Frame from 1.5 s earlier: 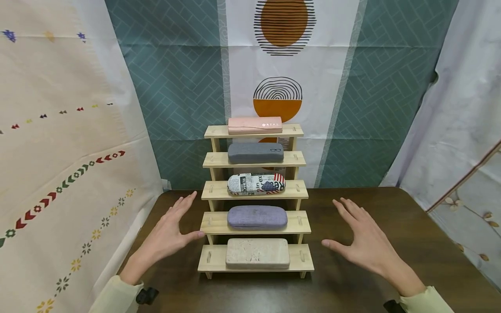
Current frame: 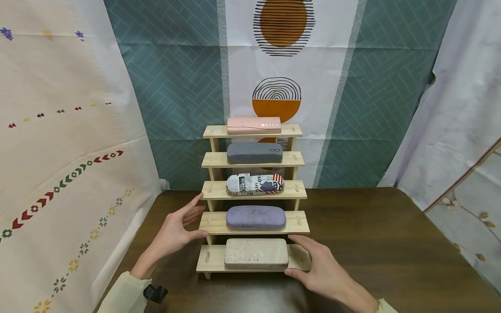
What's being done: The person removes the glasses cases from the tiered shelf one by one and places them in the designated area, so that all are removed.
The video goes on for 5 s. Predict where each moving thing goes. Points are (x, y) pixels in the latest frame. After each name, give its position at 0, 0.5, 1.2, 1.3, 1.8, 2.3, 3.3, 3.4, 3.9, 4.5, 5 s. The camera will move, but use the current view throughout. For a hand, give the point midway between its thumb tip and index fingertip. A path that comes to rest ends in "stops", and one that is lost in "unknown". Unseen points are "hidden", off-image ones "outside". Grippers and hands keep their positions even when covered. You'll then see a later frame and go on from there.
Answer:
cream rectangular glasses case: (256, 253) (256, 253) (256, 253) (257, 253) (258, 254) (259, 255) (260, 256) (260, 256) (264, 257) (277, 249) (293, 237)
right hand: (284, 253) (276, 253) (275, 253) (275, 254) (270, 255) (270, 256) (269, 257) (269, 257) (273, 258) (288, 248) (305, 236)

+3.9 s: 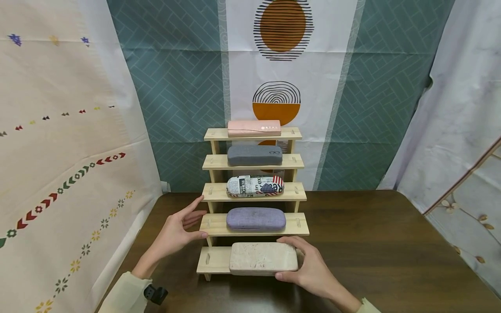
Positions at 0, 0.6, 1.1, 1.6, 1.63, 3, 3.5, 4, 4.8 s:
cream rectangular glasses case: (264, 258) (277, 249) (293, 238) (311, 224) (313, 223) (349, 206) (352, 205) (351, 211) (348, 218)
right hand: (273, 259) (287, 249) (304, 237) (323, 223) (324, 222) (361, 205) (363, 204) (361, 210) (358, 215)

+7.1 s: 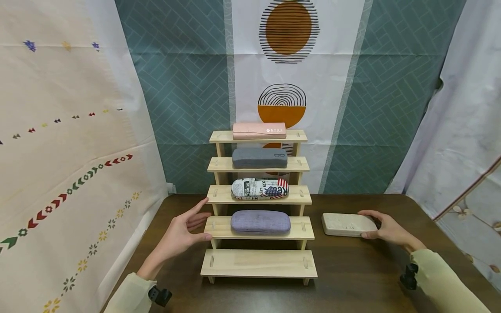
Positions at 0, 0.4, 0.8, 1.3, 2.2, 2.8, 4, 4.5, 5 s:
cream rectangular glasses case: (349, 224) (349, 222) (348, 220) (348, 218) (347, 218) (346, 214) stops
right hand: (358, 224) (358, 222) (357, 219) (356, 217) (356, 218) (355, 214) (355, 205) (340, 207) (306, 218)

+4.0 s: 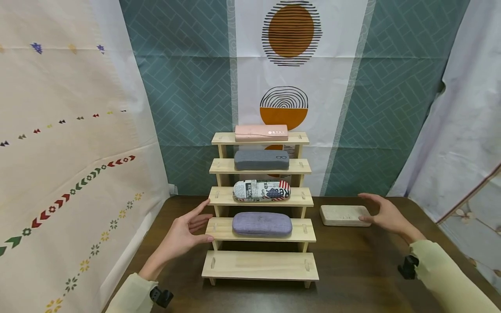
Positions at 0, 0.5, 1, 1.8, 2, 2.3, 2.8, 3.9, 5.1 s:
right hand: (357, 207) (342, 209) (307, 221) (276, 223) (272, 223) stops

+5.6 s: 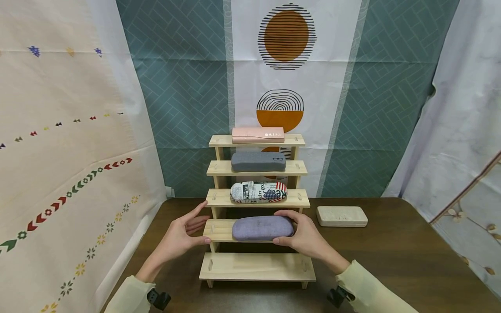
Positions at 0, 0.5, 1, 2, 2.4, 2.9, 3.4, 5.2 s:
purple glasses case: (263, 228) (272, 229) (294, 226) (354, 225) (359, 232) (356, 234) (352, 236) (348, 237)
right hand: (271, 228) (280, 228) (305, 226) (366, 225) (369, 229) (366, 231) (361, 232) (356, 234)

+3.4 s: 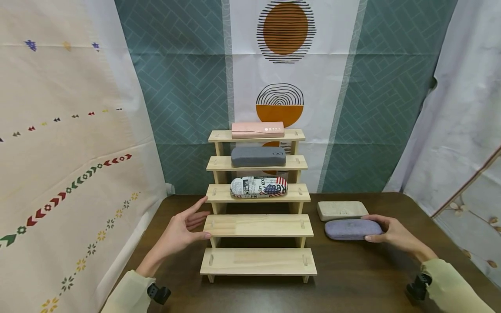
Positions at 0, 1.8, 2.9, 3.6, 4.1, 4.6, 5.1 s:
purple glasses case: (353, 230) (349, 230) (350, 230) (339, 230) stops
right hand: (362, 227) (357, 229) (358, 229) (357, 217) (312, 200) (284, 188) (273, 186)

